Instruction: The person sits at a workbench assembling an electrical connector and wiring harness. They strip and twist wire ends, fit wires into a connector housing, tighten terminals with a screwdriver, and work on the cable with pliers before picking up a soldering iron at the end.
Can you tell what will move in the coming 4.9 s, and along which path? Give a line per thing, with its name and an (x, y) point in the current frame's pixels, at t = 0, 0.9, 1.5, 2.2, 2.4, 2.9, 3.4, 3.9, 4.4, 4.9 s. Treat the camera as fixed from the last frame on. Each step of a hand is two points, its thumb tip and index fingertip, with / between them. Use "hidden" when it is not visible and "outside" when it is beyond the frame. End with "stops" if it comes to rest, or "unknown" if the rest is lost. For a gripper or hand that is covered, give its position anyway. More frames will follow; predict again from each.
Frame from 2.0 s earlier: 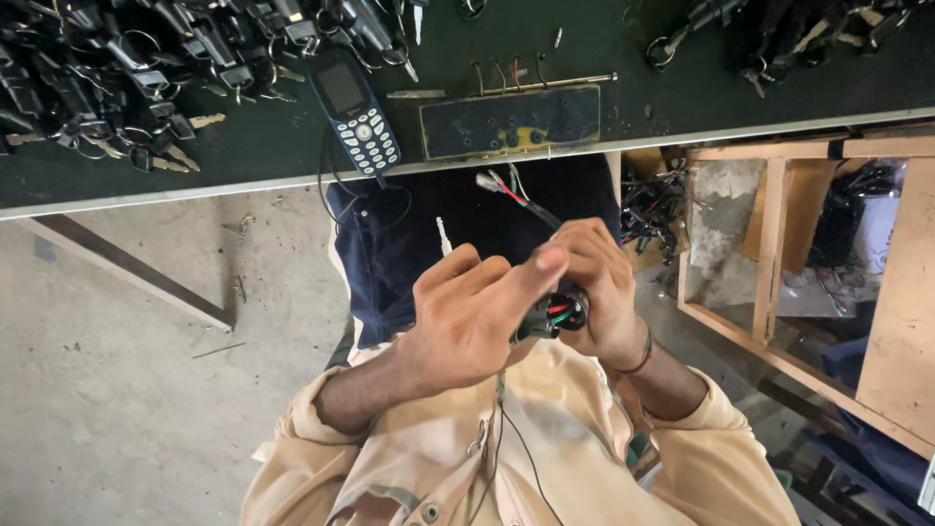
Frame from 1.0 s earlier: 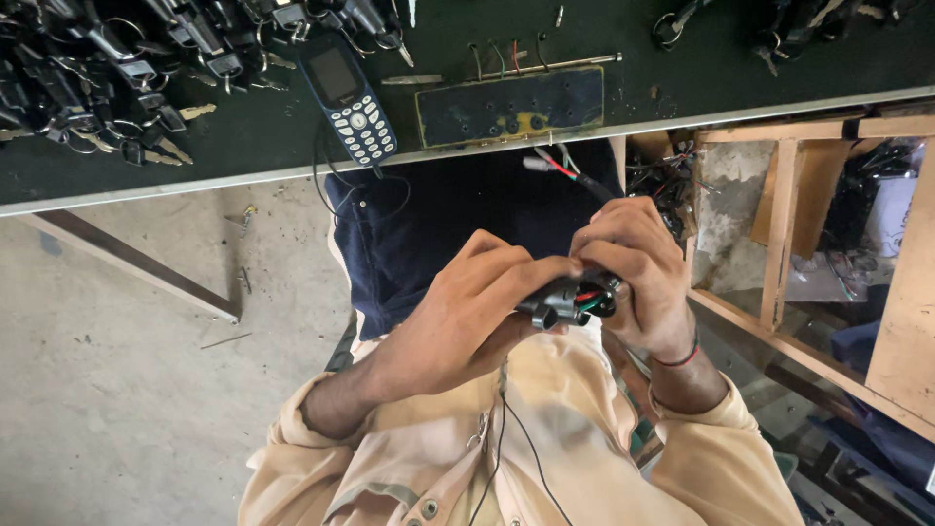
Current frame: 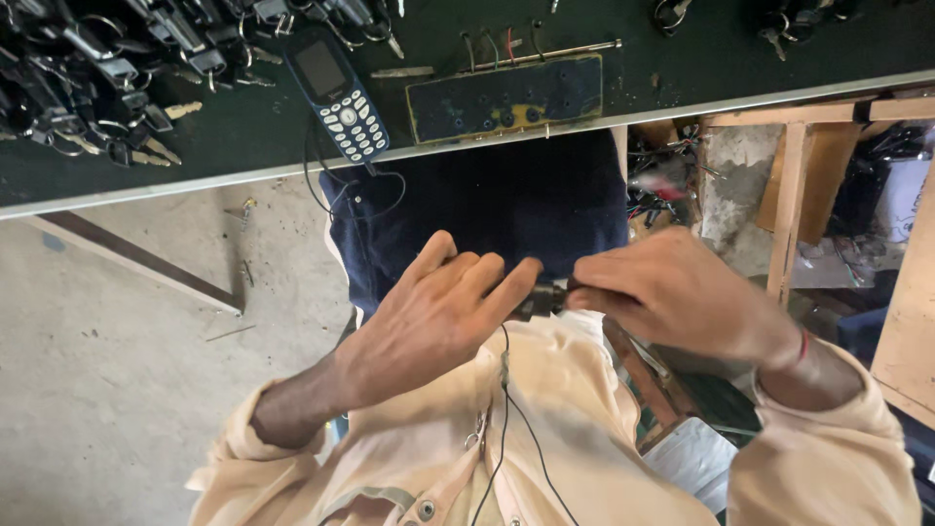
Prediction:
black ignition switch with cable and keys: (544, 297) (585, 270) (549, 272) (551, 272) (550, 274) (539, 267) (538, 263) (527, 257) (520, 249) (531, 253)
left hand: (494, 304)/(531, 261) (560, 304)/(566, 277) (536, 279)/(562, 267) (545, 284)/(564, 265) (546, 285)/(565, 265) (542, 280)/(558, 237) (532, 284)/(546, 211) (522, 270)/(502, 246) (508, 260)/(504, 240) (533, 267)/(535, 244)
right hand: (572, 307)/(597, 290) (647, 285)/(646, 258) (615, 277)/(626, 253) (611, 267)/(639, 235) (606, 268)/(623, 228) (585, 269)/(594, 250) (540, 264)/(543, 239) (564, 248)/(561, 237) (566, 243)/(560, 220) (570, 248)/(559, 243)

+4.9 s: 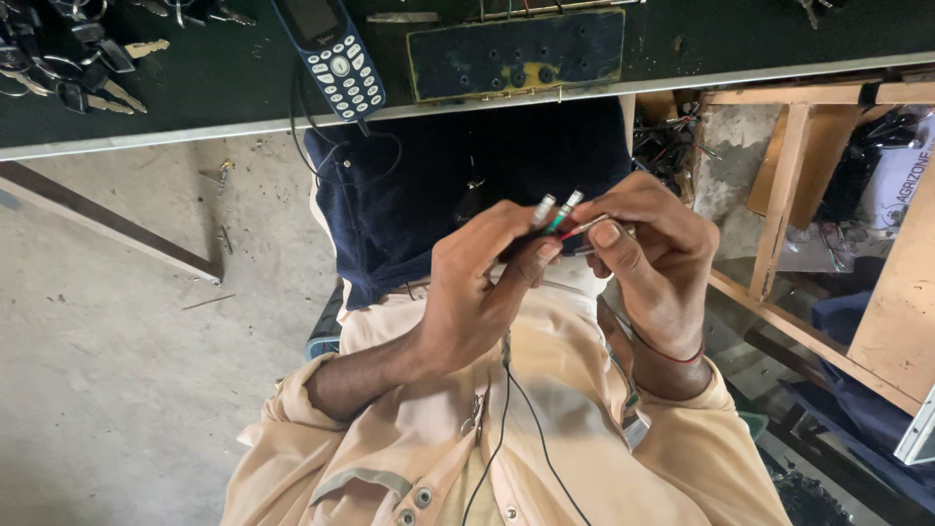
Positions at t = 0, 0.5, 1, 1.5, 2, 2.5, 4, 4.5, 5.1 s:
black ignition switch with cable and keys: (552, 229) (548, 235) (545, 243) (536, 246) (537, 245) (540, 244) (537, 216) (532, 195) (533, 211)
left hand: (554, 245)/(558, 220) (552, 244)/(546, 232) (562, 254)/(561, 226) (549, 246)/(548, 229) (552, 248)/(551, 230) (551, 251)/(553, 228) (552, 220)/(542, 200) (532, 199)/(534, 186) (540, 217)/(535, 200)
right hand: (599, 225)/(584, 219) (596, 241)/(585, 214) (595, 221)/(596, 214) (586, 206)/(593, 204) (585, 210)/(582, 212) (581, 217)/(586, 215) (581, 187)/(582, 186) (621, 174)/(587, 165) (609, 174)/(598, 183)

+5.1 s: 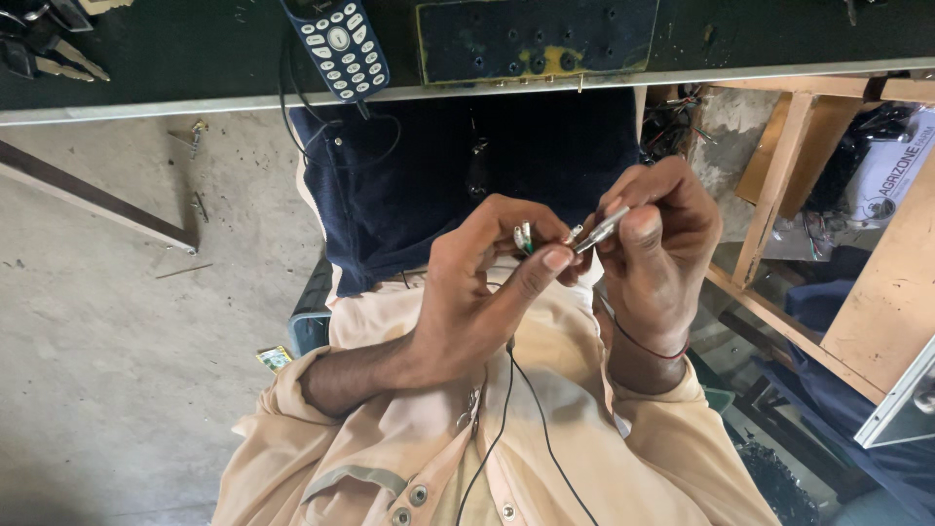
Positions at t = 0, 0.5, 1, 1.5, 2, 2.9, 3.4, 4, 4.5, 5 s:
black ignition switch with cable and keys: (552, 245) (560, 253) (558, 203) (563, 185) (565, 183) (553, 186) (534, 199) (578, 213) (604, 218) (596, 229)
left hand: (560, 252)/(555, 233) (566, 262)/(557, 239) (554, 206)/(546, 192) (558, 119)/(560, 120) (565, 113)/(567, 114) (561, 109)/(562, 108) (560, 104)/(560, 106) (598, 260)/(622, 204) (599, 233)/(591, 217) (587, 239)/(588, 225)
right hand: (644, 220)/(622, 216) (657, 211)/(637, 226) (645, 191)/(621, 195) (603, 106)/(583, 111) (599, 107)/(581, 112) (566, 160)/(552, 141) (559, 207)/(546, 174) (606, 238)/(600, 207) (626, 231)/(630, 212) (612, 221)/(611, 255)

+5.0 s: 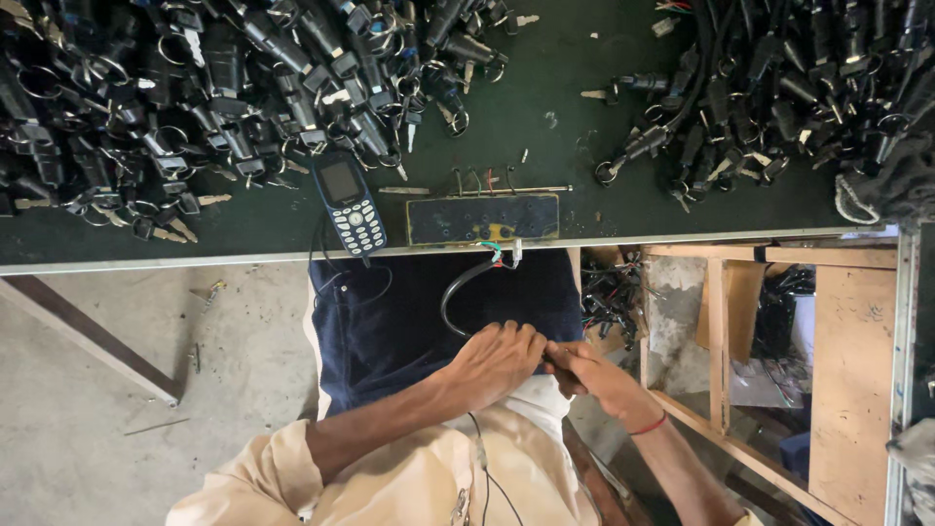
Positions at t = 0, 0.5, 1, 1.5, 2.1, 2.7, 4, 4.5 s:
left hand: (525, 357)/(526, 345) (534, 350)/(530, 336) (526, 353)/(527, 340) (531, 356)/(527, 345) (537, 365)/(531, 350) (460, 269)/(462, 276) (493, 275)/(476, 282) (488, 277)/(472, 285)
right hand: (550, 345)/(554, 375) (556, 344)/(559, 344) (550, 337)/(549, 365) (553, 343)/(553, 368) (555, 355)/(554, 366) (564, 351)/(562, 367) (569, 348)/(569, 356) (576, 344)/(576, 356)

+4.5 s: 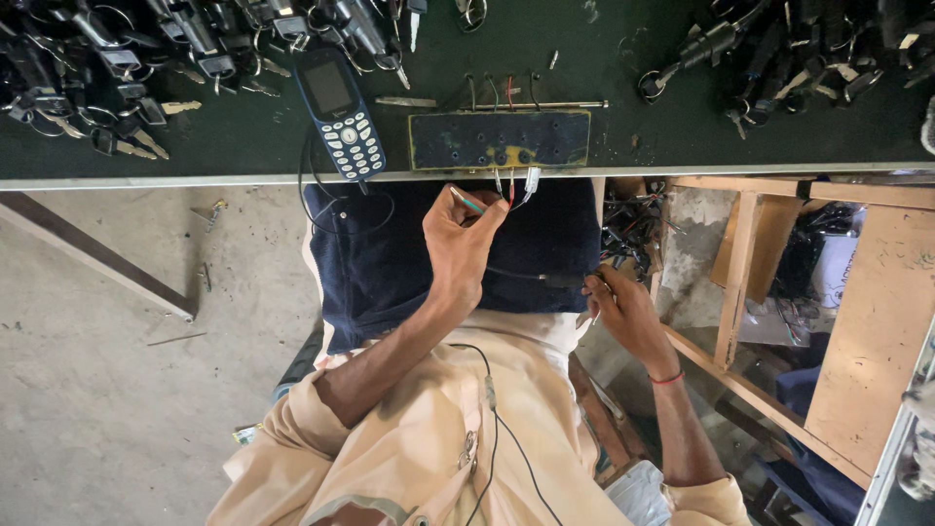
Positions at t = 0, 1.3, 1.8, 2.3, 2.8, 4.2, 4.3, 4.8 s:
black ignition switch with cable and keys: (560, 281) (562, 280) (564, 284) (568, 289) (573, 290) (573, 261) (557, 245) (542, 297)
left hand: (502, 204)/(483, 211) (475, 196)/(465, 209) (483, 172)/(470, 199) (564, 319)/(564, 274) (562, 309)/(563, 284) (582, 289)/(594, 260) (564, 278)/(574, 243) (515, 334)/(527, 267)
right hand: (592, 279)/(590, 291) (595, 278)/(594, 287) (595, 281)/(593, 286) (592, 280)/(591, 297) (597, 280)/(591, 298) (658, 313)/(613, 253) (610, 320)/(573, 270) (587, 313)/(580, 285)

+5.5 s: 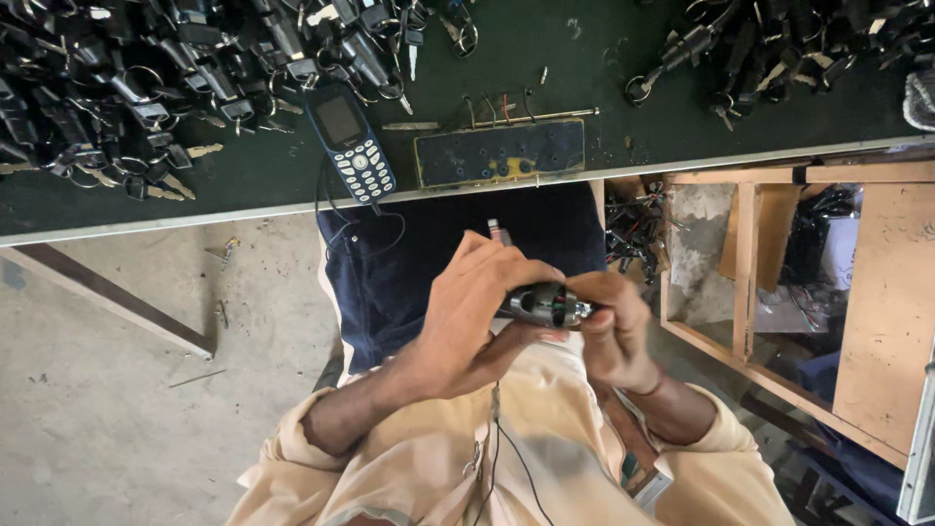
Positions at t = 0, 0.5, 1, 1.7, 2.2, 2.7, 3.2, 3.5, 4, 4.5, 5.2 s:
black ignition switch with cable and keys: (541, 304) (555, 288) (550, 289) (552, 288) (545, 295) (549, 304) (542, 307) (542, 313) (550, 323) (555, 328) (516, 299)
left hand: (563, 338)/(553, 274) (551, 310)/(556, 254) (573, 321)/(549, 261) (572, 321)/(546, 263) (567, 327)/(542, 265) (556, 312)/(538, 269) (556, 323)/(525, 278) (543, 322)/(528, 283) (523, 343)/(535, 289) (534, 318)/(536, 308) (537, 313)/(519, 278)
right hand: (593, 315)/(569, 289) (574, 294)/(583, 259) (591, 289)/(580, 258) (596, 288)/(578, 257) (589, 300)/(573, 265) (588, 302)/(573, 270) (581, 298)/(553, 270) (586, 301)/(551, 272) (590, 310)/(555, 275) (590, 320)/(557, 283) (686, 107)/(680, 101)

